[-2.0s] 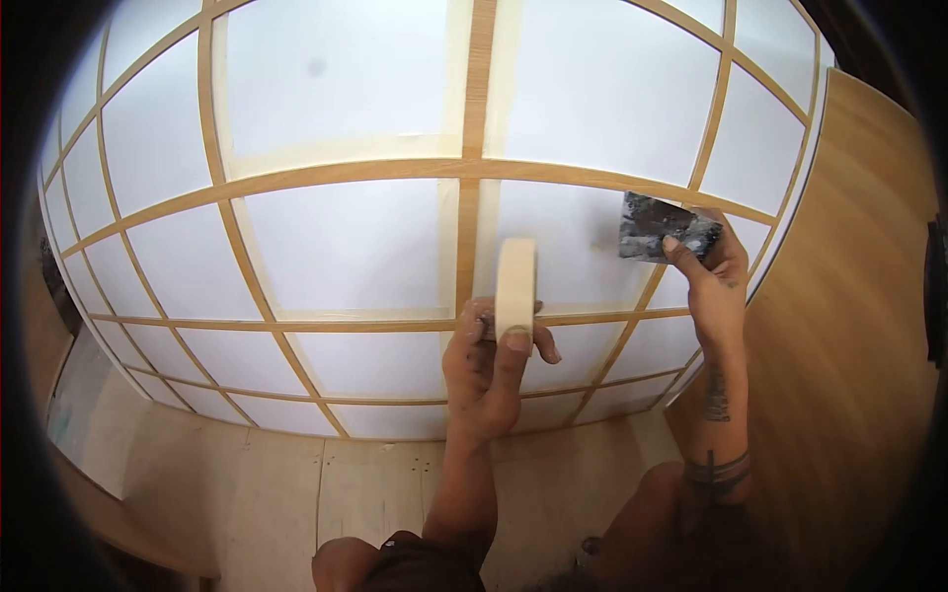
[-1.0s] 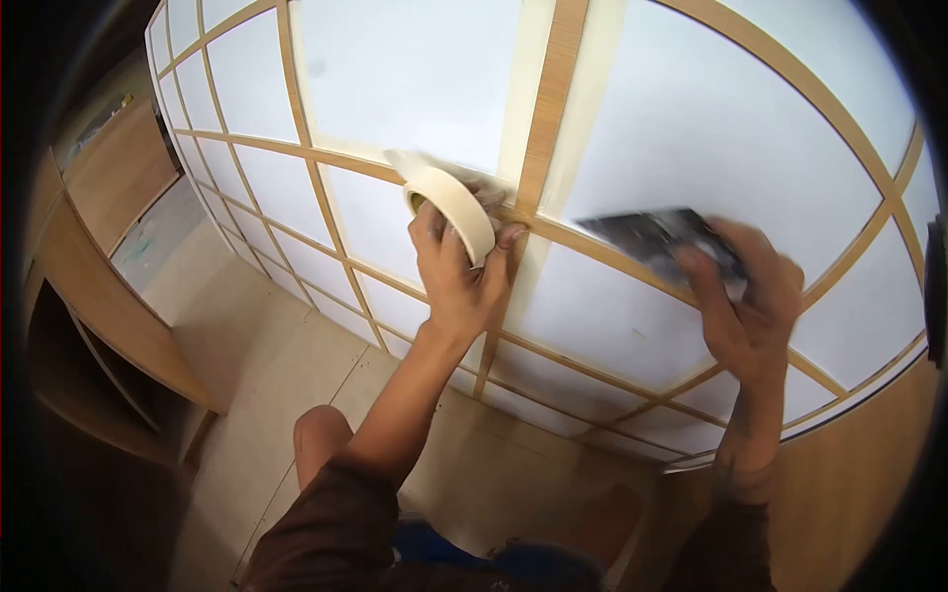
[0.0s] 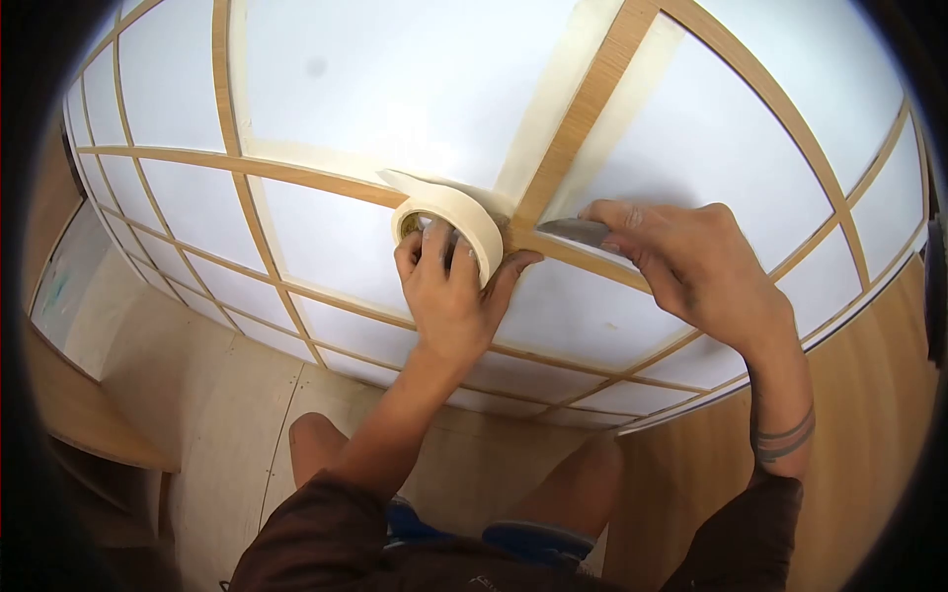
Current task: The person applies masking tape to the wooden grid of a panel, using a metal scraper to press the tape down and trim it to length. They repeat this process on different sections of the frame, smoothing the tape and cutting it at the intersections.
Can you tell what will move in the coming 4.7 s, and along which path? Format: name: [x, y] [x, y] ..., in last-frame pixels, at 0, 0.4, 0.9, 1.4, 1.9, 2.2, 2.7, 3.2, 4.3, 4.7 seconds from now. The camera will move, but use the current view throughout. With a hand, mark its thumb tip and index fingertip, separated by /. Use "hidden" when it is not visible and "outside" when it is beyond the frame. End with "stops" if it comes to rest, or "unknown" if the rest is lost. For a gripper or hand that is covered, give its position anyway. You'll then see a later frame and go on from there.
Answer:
flat stained metal scraper: [590, 237] [620, 253] [626, 239] [587, 246] [576, 277] [589, 274] [605, 248] [608, 247] [582, 273] [584, 289]
right hand: [631, 243]/[602, 208] [674, 259]/[635, 227] [646, 235]/[639, 204] [620, 260]/[601, 231] [633, 304]/[574, 268] [645, 301]/[602, 269] [632, 244]/[629, 216] [639, 260]/[631, 235] [621, 295]/[598, 277] [608, 316]/[579, 294]

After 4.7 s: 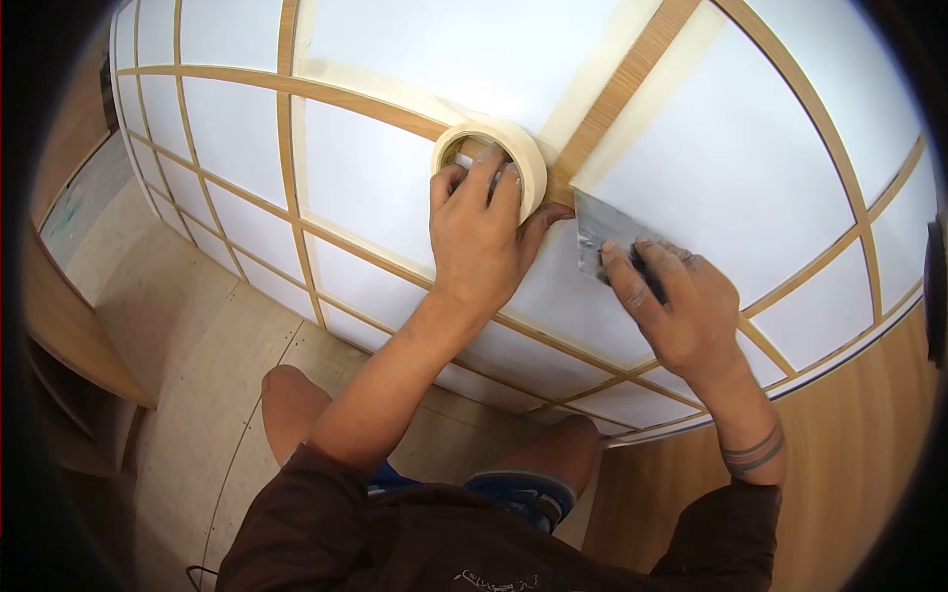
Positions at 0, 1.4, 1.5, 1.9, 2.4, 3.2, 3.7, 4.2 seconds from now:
roll of cream masking tape: [489, 173] [489, 173] [489, 172] [489, 172] [489, 173] [523, 154] [524, 150] [531, 146]
flat stained metal scraper: [616, 243] [611, 248] [607, 252] [603, 252] [640, 264] [683, 215] [670, 195] [670, 200]
left hand: [554, 210]/[526, 164] [555, 208]/[525, 163] [556, 208]/[526, 165] [553, 209]/[527, 165] [560, 210]/[529, 165] [526, 196]/[555, 174] [542, 190]/[565, 170] [561, 188]/[572, 172]
right hand: [637, 277]/[612, 244] [624, 295]/[606, 249] [611, 297]/[597, 253] [597, 284]/[589, 256] [631, 295]/[629, 276] [699, 215]/[706, 202] [693, 192]/[688, 175] [690, 188]/[685, 195]

